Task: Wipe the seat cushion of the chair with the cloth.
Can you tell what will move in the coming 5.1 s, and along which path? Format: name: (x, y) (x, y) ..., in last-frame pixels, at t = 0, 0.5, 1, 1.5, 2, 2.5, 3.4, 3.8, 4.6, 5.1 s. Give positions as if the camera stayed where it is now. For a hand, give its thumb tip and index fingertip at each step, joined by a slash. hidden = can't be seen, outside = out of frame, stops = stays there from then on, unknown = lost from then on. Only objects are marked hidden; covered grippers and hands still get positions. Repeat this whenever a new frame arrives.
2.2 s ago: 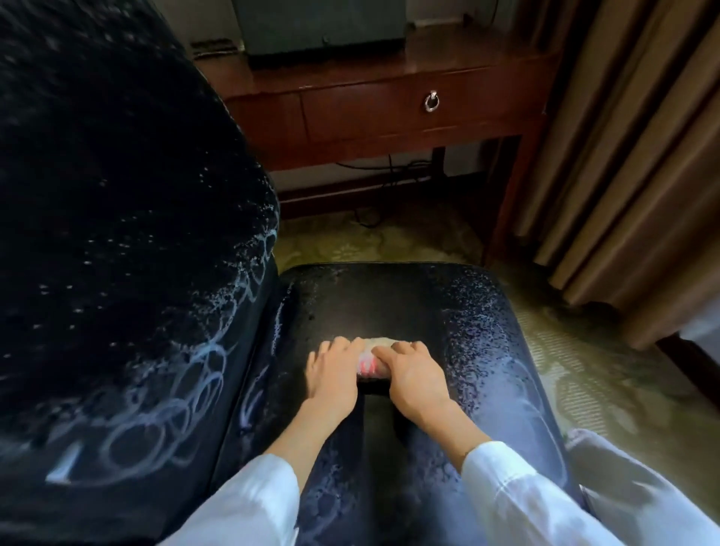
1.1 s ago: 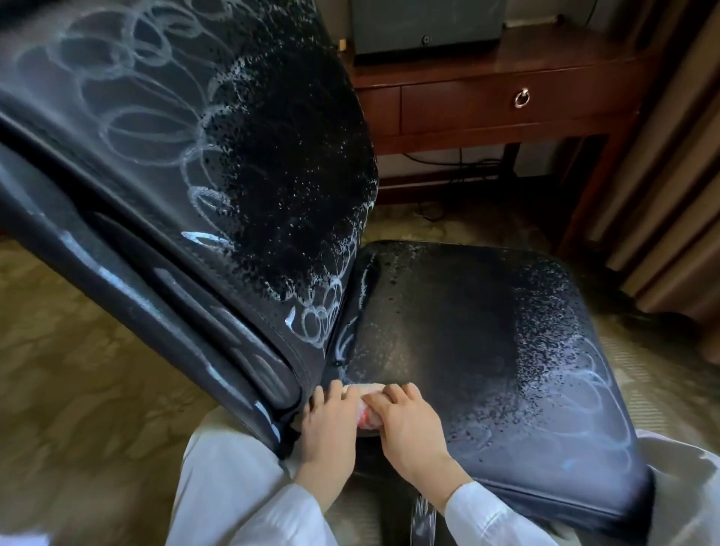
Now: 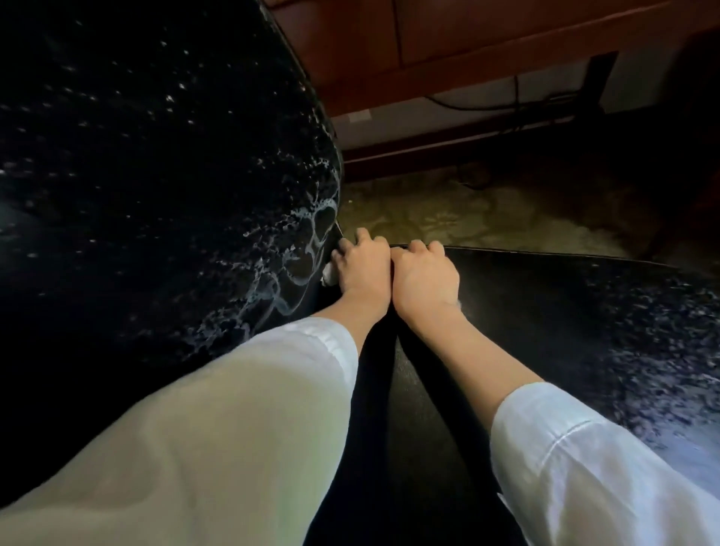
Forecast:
folded cloth with pink pattern: (391, 261) (397, 277) (353, 517) outside outside (343, 492) (384, 326) outside outside outside
left hand: (371, 250)/(371, 249) (371, 269)/(373, 261) (325, 496)/(336, 464) outside outside (309, 460)/(321, 441) (361, 319)/(359, 305) outside/(292, 516) outside outside
right hand: (398, 264)/(396, 253) (400, 281)/(397, 270) outside/(353, 505) outside outside (345, 515)/(335, 472) (385, 332)/(379, 315) outside outside outside

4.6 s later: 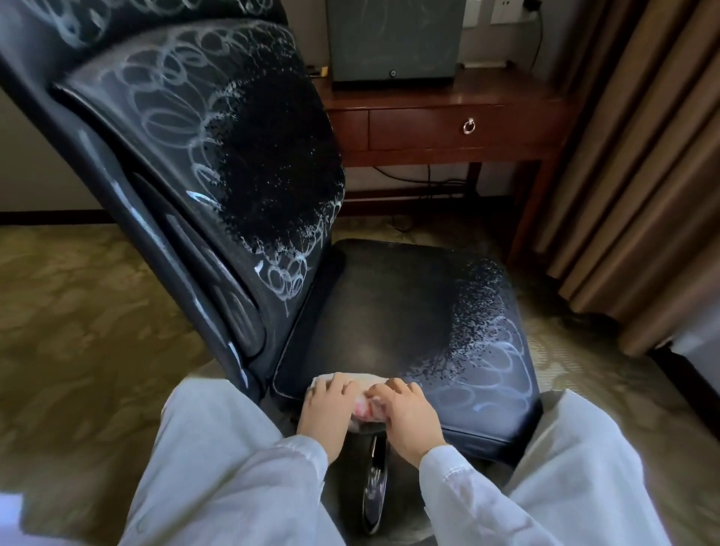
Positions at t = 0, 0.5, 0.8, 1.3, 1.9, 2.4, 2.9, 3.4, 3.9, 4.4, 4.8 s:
folded cloth with pink pattern: (364, 404) (420, 370) (428, 318) (438, 246) (432, 291) (423, 379) (431, 394) (450, 373) (480, 331) (468, 258) (468, 247)
left hand: (347, 405)/(353, 376) (391, 370)/(400, 349) (410, 316)/(412, 299) (426, 252)/(425, 233) (420, 283)/(425, 275) (403, 370)/(411, 358) (410, 381)/(419, 374) (431, 365)/(446, 355) (451, 352)/(464, 326) (454, 259)/(455, 246) (450, 239)/(454, 231)
right hand: (386, 415)/(365, 387) (437, 376)/(422, 351) (440, 323)/(429, 305) (448, 245)/(440, 232) (445, 300)/(437, 285) (447, 396)/(425, 369) (452, 410)/(433, 377) (473, 385)/(457, 358) (493, 341)/(481, 319) (480, 259)/(471, 246) (477, 248)/(469, 234)

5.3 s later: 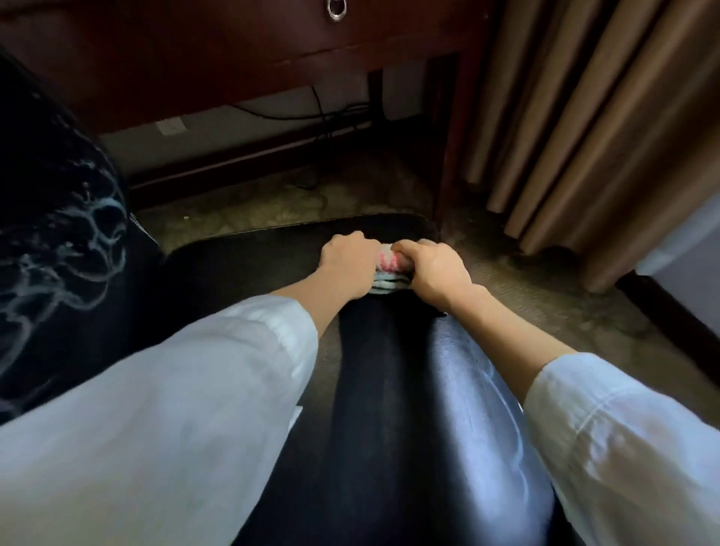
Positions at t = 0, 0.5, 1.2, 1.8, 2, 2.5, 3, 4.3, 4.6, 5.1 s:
folded cloth with pink pattern: (389, 268) (421, 400) outside (529, 519) (526, 521) outside outside (462, 234) (477, 264) (499, 416)
black leather swivel chair: (186, 310) (186, 310) (186, 310) (154, 411) (153, 407) (163, 379) (168, 368) (342, 350) (263, 267) (208, 328)
left hand: (364, 271)/(371, 249) (382, 404)/(388, 369) outside/(443, 514) (508, 521)/(501, 470) (507, 521)/(500, 468) outside outside (439, 221)/(446, 209) (456, 248)/(462, 238) (477, 388)/(493, 368)
right hand: (408, 271)/(392, 246) (449, 401)/(420, 367) outside/(473, 506) (582, 515)/(528, 473) (571, 505)/(522, 467) outside outside (479, 242)/(466, 218) (497, 278)/(482, 250) (529, 448)/(508, 397)

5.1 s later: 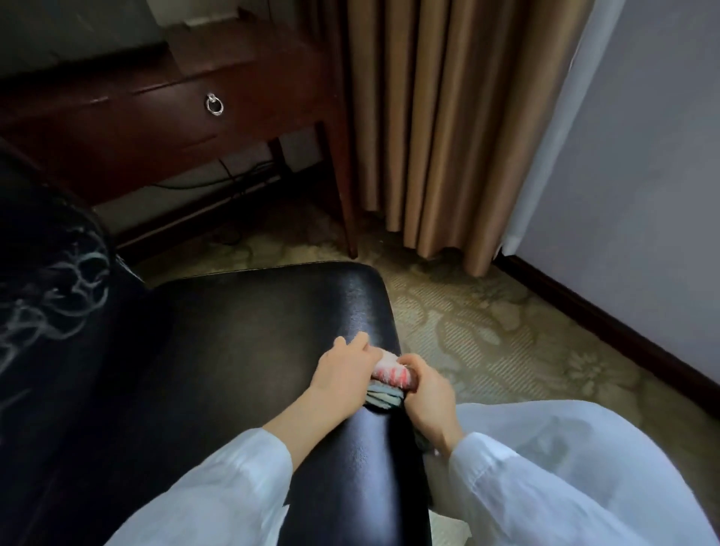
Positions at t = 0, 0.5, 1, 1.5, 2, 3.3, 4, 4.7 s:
folded cloth with pink pattern: (388, 378) outside outside (405, 371) (377, 288) outside outside outside
black leather swivel chair: (146, 383) (93, 430) (118, 405) (174, 379) (289, 373) (43, 466) outside outside
left hand: (367, 362)/(378, 345) outside/(352, 533) outside (378, 360)/(390, 343) (358, 279)/(364, 265) outside outside outside
right hand: (412, 394)/(393, 364) outside/(380, 517) outside/(375, 526) (425, 388)/(407, 360) (389, 303)/(378, 281) outside outside outside

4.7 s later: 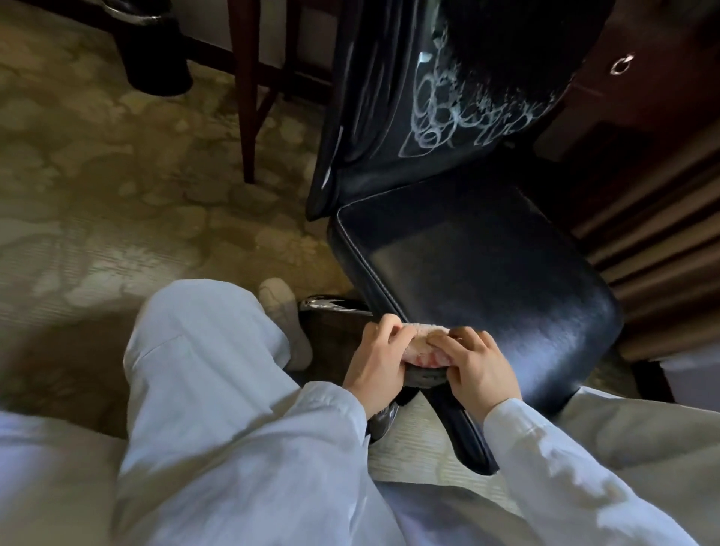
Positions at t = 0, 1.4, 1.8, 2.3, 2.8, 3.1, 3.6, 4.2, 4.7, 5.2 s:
folded cloth with pink pattern: (423, 352) (371, 281) (438, 345) (496, 420) (448, 366) (389, 305) (342, 241) (418, 335) (496, 451) (481, 456)
black leather swivel chair: (433, 197) (408, 204) (410, 213) (424, 221) (423, 216) (416, 201) (406, 190) (429, 211) (443, 230) (452, 235)
left hand: (397, 355)/(414, 330) (356, 309)/(350, 277) (420, 361)/(426, 341) (475, 435)/(490, 423) (423, 376)/(434, 351) (366, 308)/(376, 287) (348, 243)/(348, 228) (388, 348)/(406, 324) (463, 440)/(482, 448) (459, 450)/(457, 458)
right hand: (457, 375)/(432, 344) (398, 282)/(370, 268) (473, 350)/(441, 330) (545, 439)/(502, 412) (473, 379)/(450, 355) (408, 306)/(389, 287) (357, 250)/(346, 226) (436, 353)/(424, 331) (534, 499)/(513, 468) (490, 471)/(478, 457)

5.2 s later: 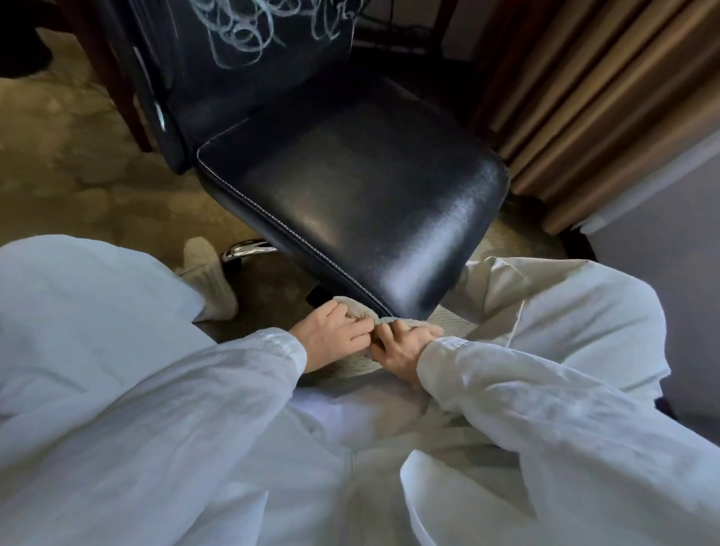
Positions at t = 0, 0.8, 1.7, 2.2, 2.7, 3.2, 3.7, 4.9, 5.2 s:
folded cloth with pink pattern: (371, 326) (302, 282) (311, 258) (210, 187) (229, 200) (343, 263) (367, 283) (275, 243) (336, 279)
black leather swivel chair: (287, 124) (295, 126) (274, 121) (259, 96) (269, 101) (283, 106) (277, 124) (267, 116) (282, 124)
left hand: (347, 325)/(352, 335) (275, 294)/(298, 280) (285, 257)/(302, 247) (186, 190)/(201, 166) (204, 201)/(221, 186) (318, 278)/(333, 257) (333, 296)/(357, 277) (250, 239)/(263, 229) (304, 270)/(319, 270)
right hand: (376, 335)/(373, 330) (324, 328)/(312, 294) (355, 319)/(325, 268) (225, 195)/(214, 166) (245, 208)/(231, 180) (362, 279)/(349, 253) (391, 304)/(374, 273) (294, 291)/(281, 248) (367, 328)/(356, 288)

